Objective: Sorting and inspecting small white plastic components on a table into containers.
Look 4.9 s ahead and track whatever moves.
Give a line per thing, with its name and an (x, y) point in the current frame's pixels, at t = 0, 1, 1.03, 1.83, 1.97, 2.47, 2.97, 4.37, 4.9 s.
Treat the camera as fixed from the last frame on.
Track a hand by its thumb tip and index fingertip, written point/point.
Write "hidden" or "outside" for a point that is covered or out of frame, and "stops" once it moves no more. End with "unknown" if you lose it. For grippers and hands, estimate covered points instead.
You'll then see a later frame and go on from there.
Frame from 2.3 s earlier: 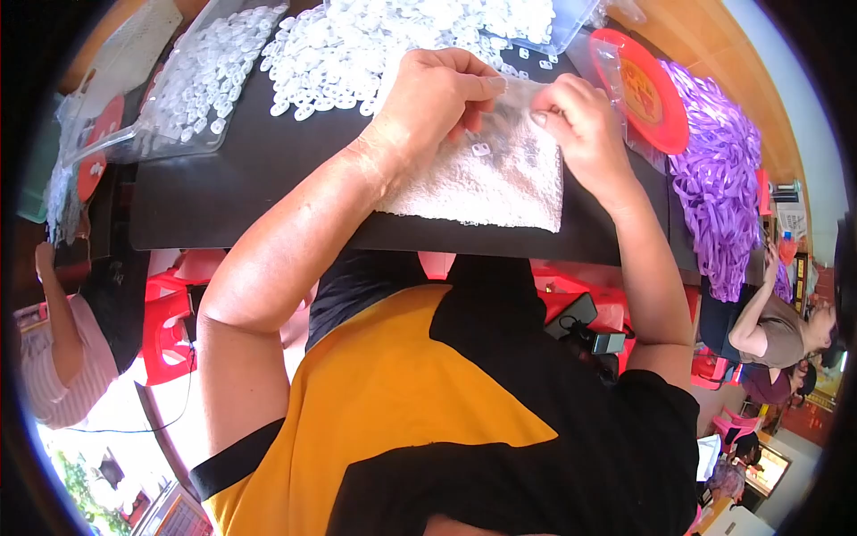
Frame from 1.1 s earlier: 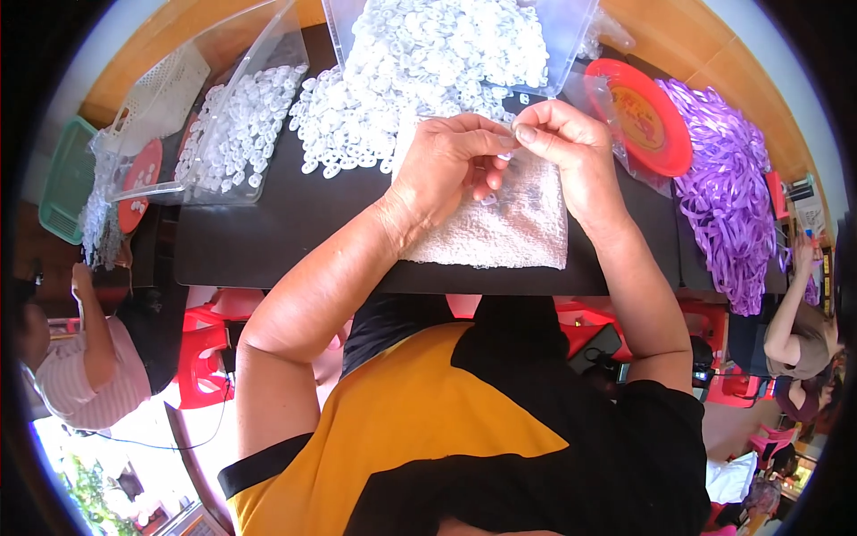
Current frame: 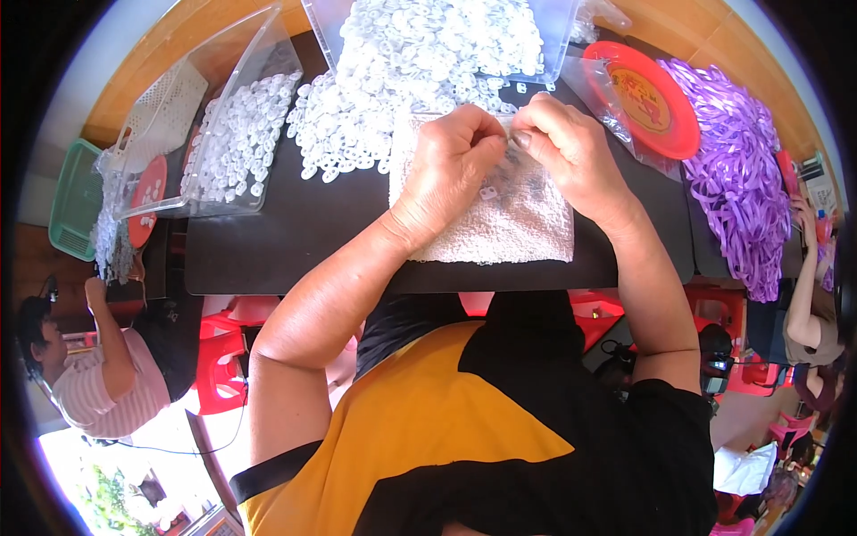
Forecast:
clear plastic strap: (510, 135) (514, 130) (516, 129) (513, 117) (510, 111) (493, 101) (481, 99) (499, 100) (509, 116)
small white plastic buckle: hidden (501, 151) (503, 149) (488, 136) (476, 123) (457, 107) (448, 101) hidden hidden
left hand: (500, 145)/(502, 144) (499, 136)/(504, 142) (500, 135)/(505, 141) (486, 120)/(491, 117) (473, 110)/(481, 103) (450, 99)/(461, 91) (438, 91)/(450, 86) (447, 91)/(465, 98) (481, 120)/(490, 113)
right hand: (522, 133)/(526, 130) (520, 127)/(523, 126) (521, 125)/(524, 124) (533, 113)/(533, 107) (539, 105)/(539, 100) (528, 111)/(524, 105) (514, 105)/(515, 98) (520, 109)/(518, 100) (531, 102)/(527, 102)

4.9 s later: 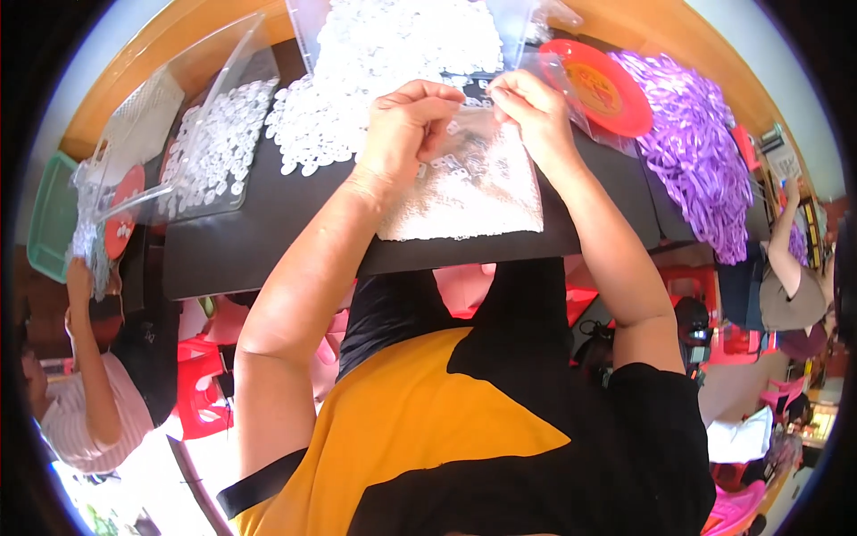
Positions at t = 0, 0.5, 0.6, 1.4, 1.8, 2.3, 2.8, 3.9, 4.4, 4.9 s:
clear plastic strap: (475, 105) (480, 104) (480, 102) (476, 108) (473, 109) (478, 109) (483, 109) (474, 105) (476, 110) (442, 117)
left hand: (451, 108)/(458, 102) (469, 118)/(465, 104) (473, 113)/(468, 102) (469, 108)/(465, 112) (463, 105)/(461, 112) (467, 107)/(467, 115) (473, 108)/(476, 121) (459, 103)/(465, 118) (402, 76)/(445, 92) (388, 67)/(443, 79)
right hand: (494, 92)/(490, 93) (491, 88)/(481, 102) (487, 88)/(479, 102) (483, 108)/(482, 108) (481, 113)/(480, 106) (487, 112)/(488, 106) (492, 113)/(489, 108) (487, 108)/(486, 99) (508, 114)/(499, 116) (456, 127)/(450, 118)

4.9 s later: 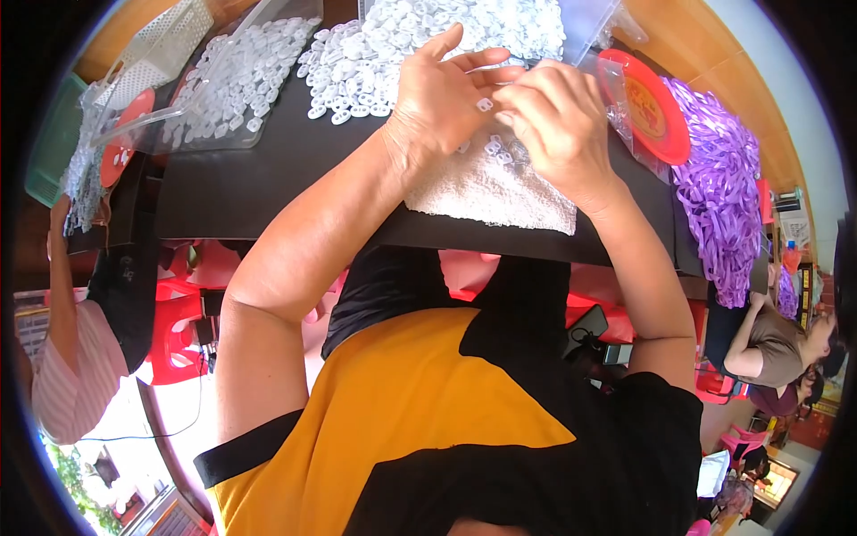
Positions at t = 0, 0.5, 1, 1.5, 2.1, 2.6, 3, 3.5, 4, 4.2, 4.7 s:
clear plastic strap: (498, 96) (515, 90) (533, 94) (531, 107) (536, 108) (528, 106) (546, 107) (532, 94) stops
small white plastic buckle: (483, 105) (533, 83) (536, 92) hidden hidden hidden hidden (528, 91) stops
left hand: (452, 31)/(505, 58) (510, 63)/(520, 80) (530, 83)/(529, 94) (509, 87)/(507, 91) (517, 102)/(514, 98) (510, 101)/(516, 92) (519, 99)/(522, 98) (518, 88)/(523, 85) stops
right hand: (511, 111)/(510, 101) (541, 84)/(545, 82) (541, 95)/(539, 103) (553, 144)/(555, 144) (559, 139)/(558, 134) (556, 130)/(547, 121) (569, 125)/(566, 119) (541, 94)/(548, 90) (534, 92)/(541, 89) stops

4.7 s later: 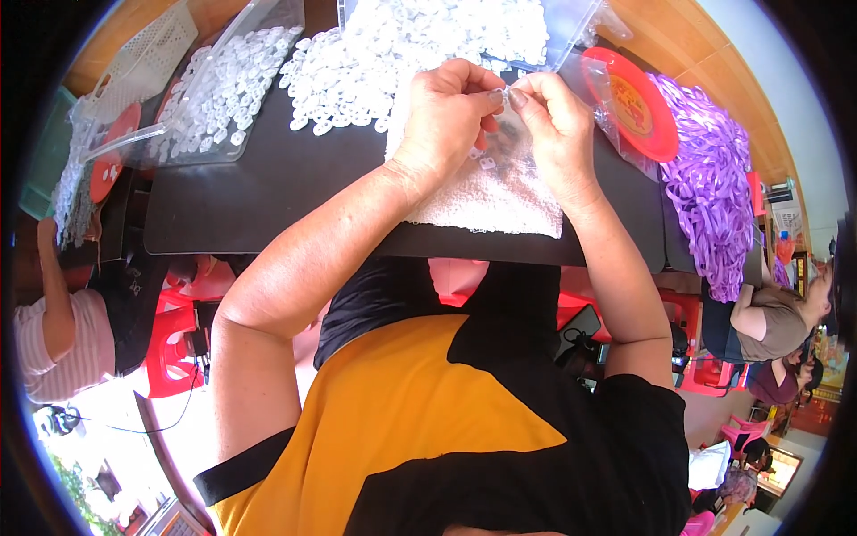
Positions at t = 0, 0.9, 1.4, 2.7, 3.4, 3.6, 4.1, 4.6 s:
small white plastic buckle: (506, 94) (514, 94) (508, 95) (545, 82) hidden hidden hidden hidden
small white plastic buckle: hidden hidden hidden hidden hidden (510, 70) (525, 73) (536, 105)
left hand: (501, 96)/(502, 91) (505, 97)/(504, 102) (499, 97)/(500, 104) (497, 109)/(493, 117) (500, 121)/(496, 127) (498, 116)/(493, 126) (484, 78)/(485, 89) (493, 87)/(491, 97)
right hand: (515, 96)/(521, 94) (525, 99)/(532, 97) (514, 101)/(517, 98) (538, 84)/(544, 78) (516, 69)/(509, 64) (517, 69)/(512, 65) (540, 76)/(531, 68) (555, 113)/(542, 112)

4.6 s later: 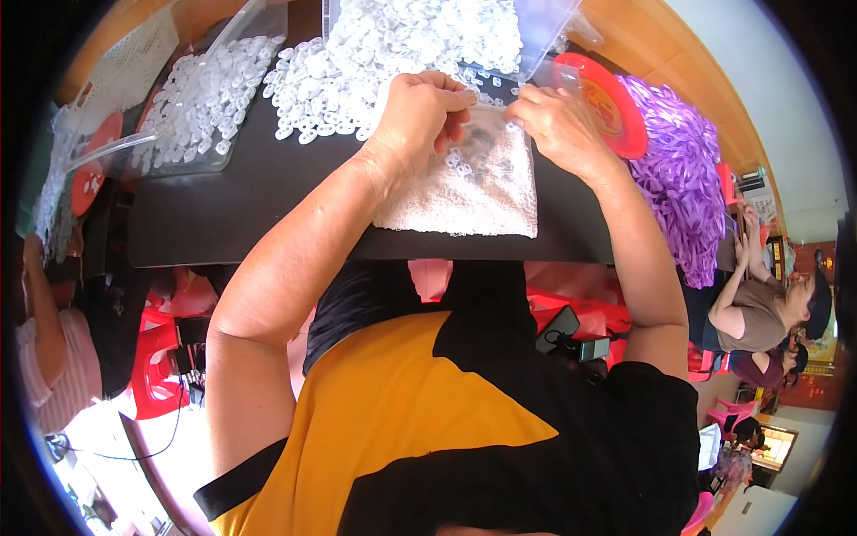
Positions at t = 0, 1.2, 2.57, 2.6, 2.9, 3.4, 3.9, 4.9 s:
clear plastic strap: (491, 114) (475, 104) (488, 113) (487, 113) (487, 111) (487, 107) stops
small white plastic buckle: (510, 111) hidden (520, 118) (519, 116) (513, 109) (502, 96) (496, 99) (488, 97)
right hand: (528, 118)/(515, 117) (508, 111)/(505, 104) (518, 119)/(522, 113) (519, 118)/(522, 112) (520, 114)/(513, 106) (508, 105)/(504, 98) (507, 100)/(500, 90) (495, 95)/(493, 97)

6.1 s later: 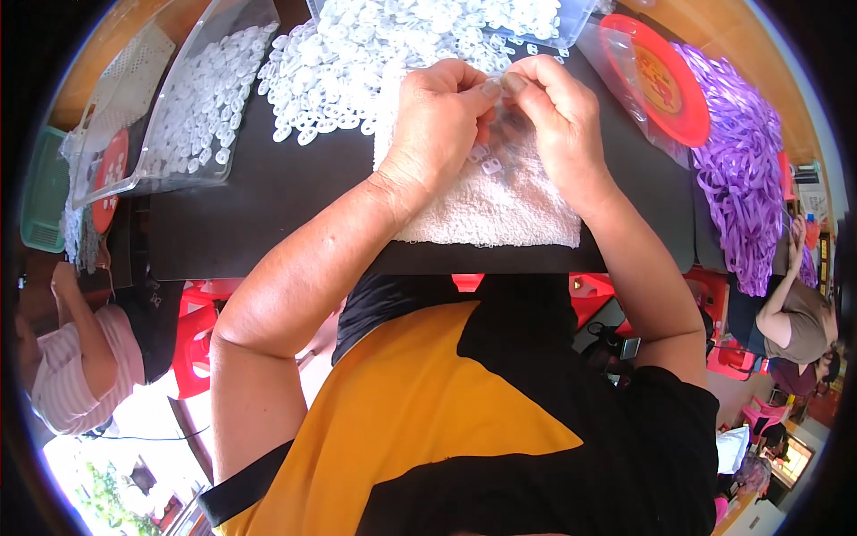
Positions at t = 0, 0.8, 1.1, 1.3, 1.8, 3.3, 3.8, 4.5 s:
clear plastic strap: (501, 88) (499, 93) (496, 90) (503, 90) (498, 92) (517, 68) stops
small white plastic buckle: (501, 83) (498, 87) (495, 84) (502, 84) (496, 84) (532, 53) (533, 53) (519, 55)
left hand: (496, 87)/(495, 99) (498, 94)/(496, 107) (493, 81)/(497, 97) (498, 87)/(497, 99) (509, 96)/(506, 109) (512, 68)/(510, 77) stops
right hand: (514, 85)/(514, 85) (512, 92)/(508, 88) (510, 91)/(503, 93) (513, 89)/(511, 90) (508, 91)/(507, 90) (549, 63)/(546, 46) (549, 61)/(548, 45) (551, 53)/(537, 48)

